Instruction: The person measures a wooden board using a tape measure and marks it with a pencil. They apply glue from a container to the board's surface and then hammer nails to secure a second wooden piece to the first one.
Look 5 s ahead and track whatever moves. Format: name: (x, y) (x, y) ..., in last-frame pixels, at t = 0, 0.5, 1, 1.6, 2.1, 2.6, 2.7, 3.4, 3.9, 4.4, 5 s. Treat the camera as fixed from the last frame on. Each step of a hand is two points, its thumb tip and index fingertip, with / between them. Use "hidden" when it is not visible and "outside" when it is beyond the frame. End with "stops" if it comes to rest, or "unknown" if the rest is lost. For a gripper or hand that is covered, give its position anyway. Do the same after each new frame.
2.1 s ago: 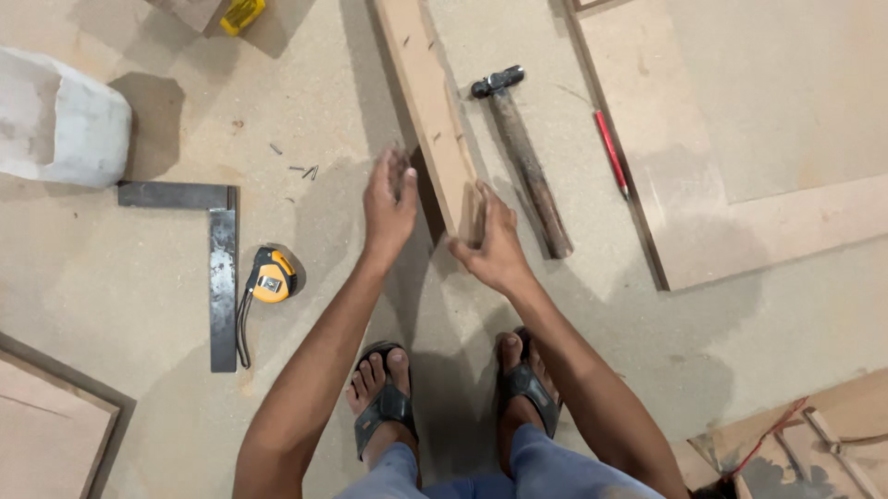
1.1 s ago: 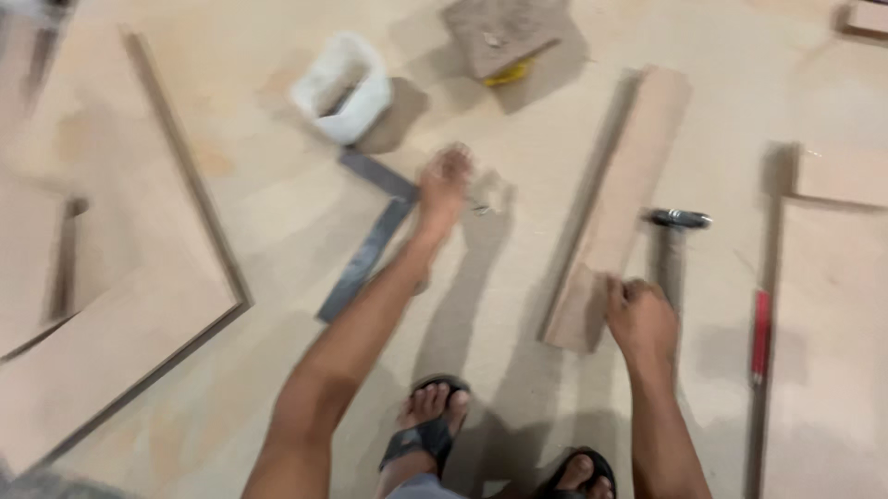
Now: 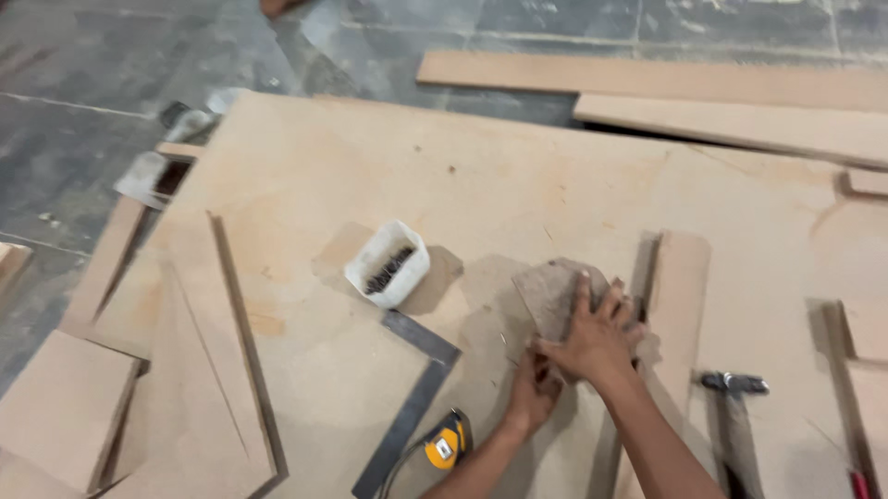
square brown wooden block: (566, 302) (695, 285) (776, 297) (780, 315) stops
left hand: (559, 386)/(548, 343) (555, 378)/(557, 351) (610, 386)/(611, 357) (608, 395)/(610, 364) (608, 395)/(612, 361) (621, 388)/(622, 353) (609, 390)/(620, 353) (590, 391)/(610, 353) (583, 406)/(604, 369) (576, 408)/(601, 374) (588, 403)/(605, 369)
right hand: (534, 349)/(589, 278) (745, 294)/(699, 278) (764, 307)/(795, 295) (570, 337)/(584, 296) (616, 376)/(600, 334) (688, 268)/(680, 234) (685, 267)/(678, 237) (659, 361)/(657, 318) (629, 449)/(640, 400) outside/(631, 485) (609, 442)/(620, 391)

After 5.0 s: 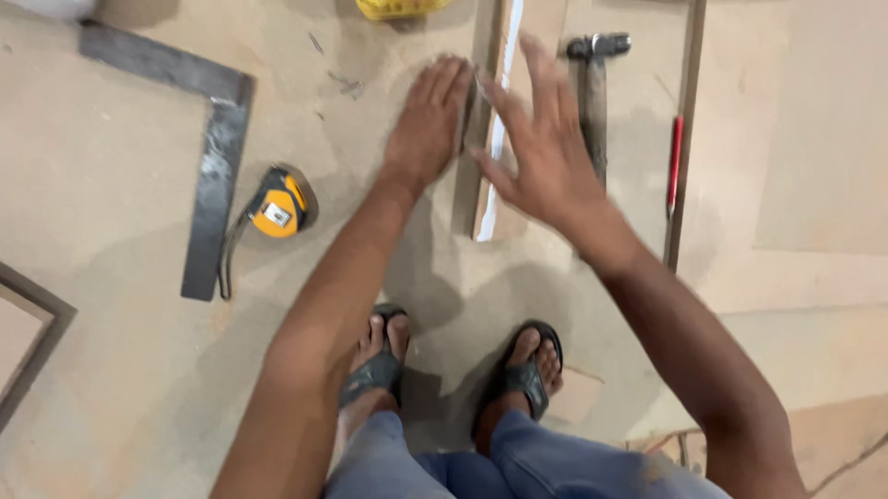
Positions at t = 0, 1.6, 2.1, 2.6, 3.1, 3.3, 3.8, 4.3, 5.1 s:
left hand: (449, 118)/(464, 66) (462, 103)/(480, 54) (458, 101)/(476, 55) (454, 98)/(472, 57) (451, 99)/(467, 63) (448, 105)/(464, 70) (451, 120)/(463, 72) (456, 110)/(466, 68) (452, 112)/(467, 68)

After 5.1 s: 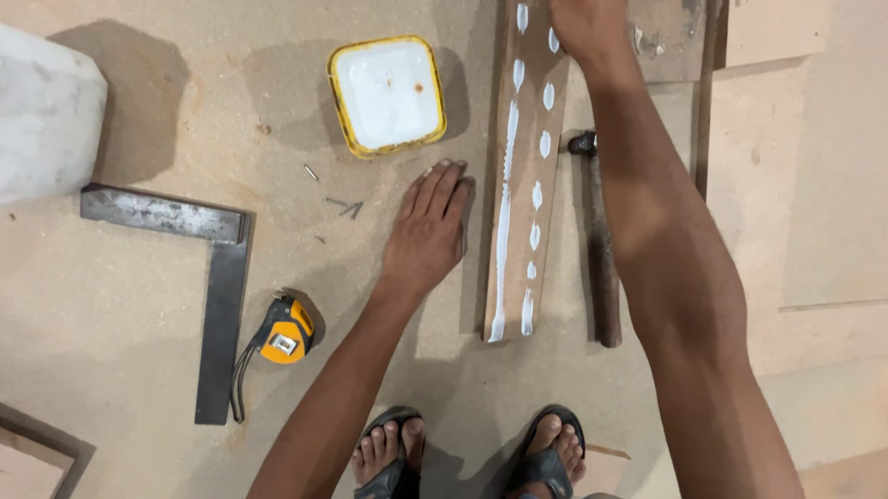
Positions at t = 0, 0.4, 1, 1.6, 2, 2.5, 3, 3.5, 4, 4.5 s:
left hand: (455, 220)/(467, 178) (453, 216)/(467, 176) (451, 218)/(465, 179) (442, 241)/(460, 202) (445, 241)/(464, 209) (449, 239)/(472, 206) (439, 240)/(463, 213) (442, 241)/(466, 212) (446, 239)/(466, 213) (440, 235)/(465, 208)

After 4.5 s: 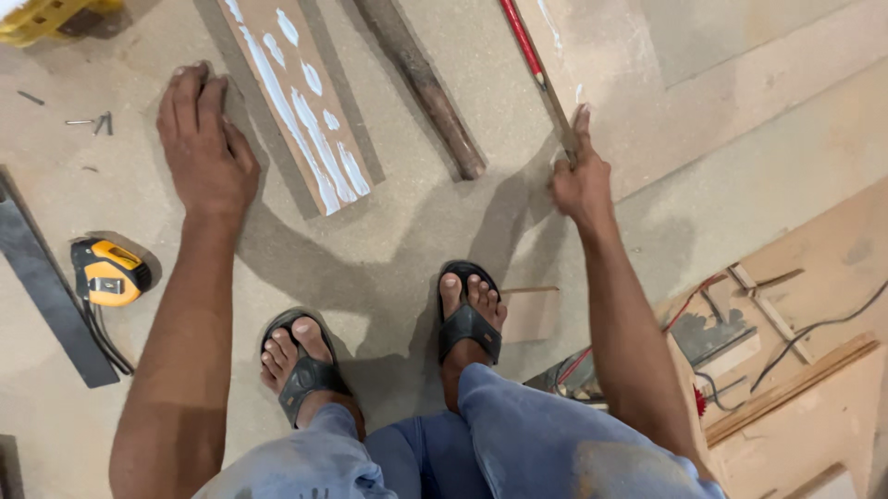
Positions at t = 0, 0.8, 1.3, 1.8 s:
long narrow wooden strip: (259, 19) (259, 19) (275, 41) (292, 48)
left hand: (219, 126)/(222, 83) (231, 144)/(213, 88) (280, 178)/(313, 184) (271, 230)/(294, 216)
right hand: (567, 158)/(588, 104) (447, 165)/(442, 131) (351, 101)/(334, 98) (363, 158)/(378, 91)

